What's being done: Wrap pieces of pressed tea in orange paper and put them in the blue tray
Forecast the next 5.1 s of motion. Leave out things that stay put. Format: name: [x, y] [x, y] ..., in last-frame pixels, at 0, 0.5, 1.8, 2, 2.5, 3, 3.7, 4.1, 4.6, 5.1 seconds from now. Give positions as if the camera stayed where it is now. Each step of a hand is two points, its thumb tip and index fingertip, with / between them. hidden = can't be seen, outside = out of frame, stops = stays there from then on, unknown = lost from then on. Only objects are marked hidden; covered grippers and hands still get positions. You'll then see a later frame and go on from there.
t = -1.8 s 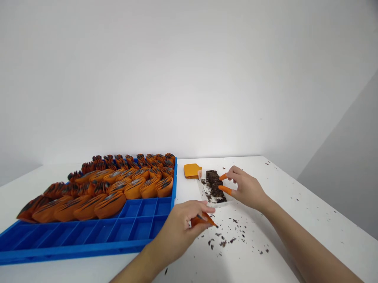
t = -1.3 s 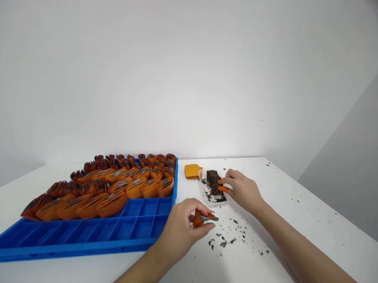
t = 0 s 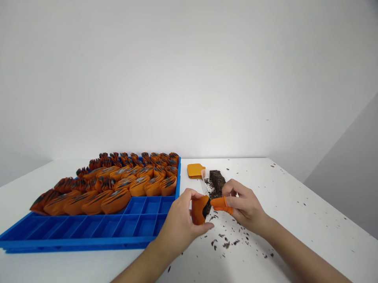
orange paper pouch: [200, 209] [200, 211] [203, 211] [201, 209] [121, 201] [108, 208] [108, 209] [114, 204] stops
left hand: [214, 225]/[203, 200] [212, 223]/[203, 201] [207, 210]/[210, 206] [203, 205]/[207, 209] [123, 196]/[124, 198] [115, 199]/[117, 200] [114, 203]/[116, 199] [116, 204]/[119, 199] [119, 201]/[118, 209] [111, 203]/[111, 200]
right hand: [223, 197]/[218, 207] [212, 215]/[212, 210] [214, 204]/[216, 207] [213, 205]/[215, 205] [216, 204]/[214, 195] [215, 207]/[219, 203] [215, 210]/[217, 207] [215, 211]/[216, 206] [215, 211]/[217, 211] [215, 209]/[215, 208]

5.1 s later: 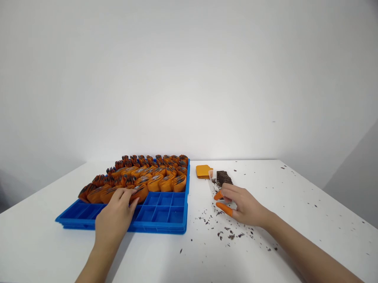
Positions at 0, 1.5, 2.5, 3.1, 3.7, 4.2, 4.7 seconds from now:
orange paper pouch: [203, 168] [203, 168] [207, 161] [214, 193] [219, 207] [221, 215] [221, 214]
left hand: [135, 194]/[134, 193] [194, 177]/[194, 178] [196, 163]/[198, 164] [215, 198]/[215, 192] [216, 208]/[224, 210] [221, 214]/[220, 221] [227, 215]/[222, 212]
right hand: [220, 202]/[220, 202] [226, 192]/[227, 197] [226, 189]/[227, 190] [223, 189]/[235, 196] [222, 211]/[226, 203] [229, 185]/[232, 179] [231, 181]/[233, 183]

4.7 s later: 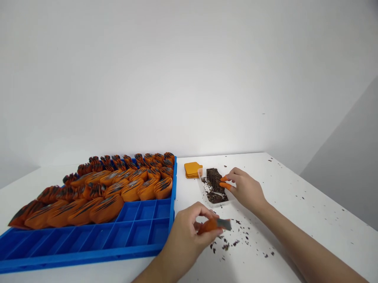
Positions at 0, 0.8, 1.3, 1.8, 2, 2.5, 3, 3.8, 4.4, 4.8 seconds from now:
orange paper pouch: [214, 226] [229, 244] [222, 243] [217, 243] [216, 236] [210, 232] [206, 226] [204, 218] [203, 221] [203, 221]
piece of pressed tea: [218, 186] [217, 185] [218, 185] [218, 187] [218, 186] [217, 186] [216, 187] [207, 217] [206, 222] hidden
left hand: [221, 227]/[215, 223] [221, 247]/[238, 243] unknown
right hand: [222, 181]/[224, 182] [223, 183]/[224, 186] [224, 184]/[226, 187] [225, 185]/[227, 189] [225, 185]/[227, 190] [224, 186]/[226, 190] [222, 184]/[225, 188] [218, 211]/[216, 212] [213, 227]/[215, 220] [210, 223]/[213, 221]

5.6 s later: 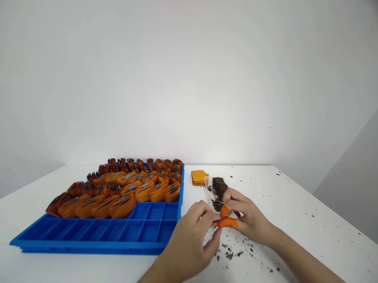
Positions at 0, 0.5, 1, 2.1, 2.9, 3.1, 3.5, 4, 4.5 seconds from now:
orange paper pouch: [215, 223] [158, 220] [113, 211] [137, 208] stops
orange paper pouch: [199, 175] [199, 175] [199, 175] [199, 175] [199, 175] [199, 175] [202, 172] [198, 179] [215, 185]
small stack of orange paper pouches: hidden hidden hidden hidden [202, 178] [202, 178] [204, 176] [199, 184] [193, 184]
left hand: [217, 230]/[224, 221] [158, 221]/[161, 222] [121, 207]/[121, 208] [136, 205]/[138, 212] [197, 208]/[199, 209] [201, 193]/[199, 189] [205, 184]/[202, 178] [199, 186]/[196, 180] [207, 192]/[204, 204]
right hand: [219, 220]/[224, 220] [218, 222]/[217, 217] [218, 228]/[218, 224] [219, 236]/[221, 232] [231, 188]/[236, 195] [232, 187]/[234, 193] [235, 186]/[234, 193] [234, 190]/[235, 195] [227, 194]/[228, 194]

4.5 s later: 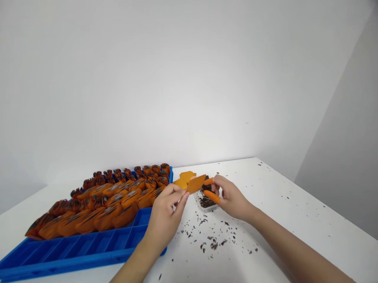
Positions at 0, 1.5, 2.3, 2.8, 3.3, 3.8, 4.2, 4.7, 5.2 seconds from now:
orange paper pouch: [196, 184] [204, 229] [204, 227] [198, 217] [197, 216] [193, 211] [190, 210] [190, 206] [190, 205]
piece of pressed tea: hidden hidden hidden hidden [206, 194] [198, 187] [188, 192] stops
left hand: [186, 191]/[186, 203] [200, 240]/[210, 217] [205, 233]/[208, 216] [198, 222]/[201, 206] [196, 219]/[198, 204] [193, 214]/[195, 202] [191, 210]/[192, 203] [189, 209]/[189, 199] [189, 208]/[189, 199]
right hand: [207, 191]/[208, 191] [200, 223]/[219, 217] [207, 194]/[210, 195] [215, 196]/[202, 197] [217, 194]/[210, 196] [198, 181]/[207, 182] [189, 184]/[200, 187] [187, 190]/[203, 188] [190, 187]/[206, 185]

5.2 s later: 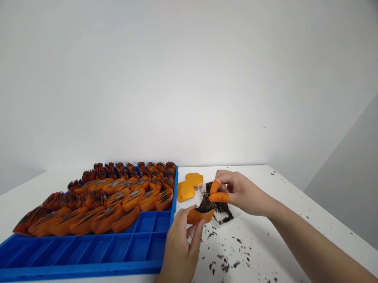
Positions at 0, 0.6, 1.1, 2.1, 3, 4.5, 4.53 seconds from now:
orange paper pouch: [201, 215] [199, 215] [196, 216] [201, 227] [145, 231] [133, 218] [133, 218]
piece of pressed tea: [206, 204] [198, 209] hidden hidden hidden hidden hidden
left hand: [200, 220]/[199, 208] [200, 218]/[198, 210] [201, 218]/[199, 209] [205, 225]/[207, 225] [148, 230]/[152, 230] [147, 219]/[150, 217] [154, 219]/[158, 218]
right hand: [208, 198]/[225, 197] [199, 205]/[208, 208] [204, 214]/[211, 213] [212, 220]/[217, 218] [208, 231]/[206, 218] [219, 205]/[226, 212] [220, 203]/[228, 212]

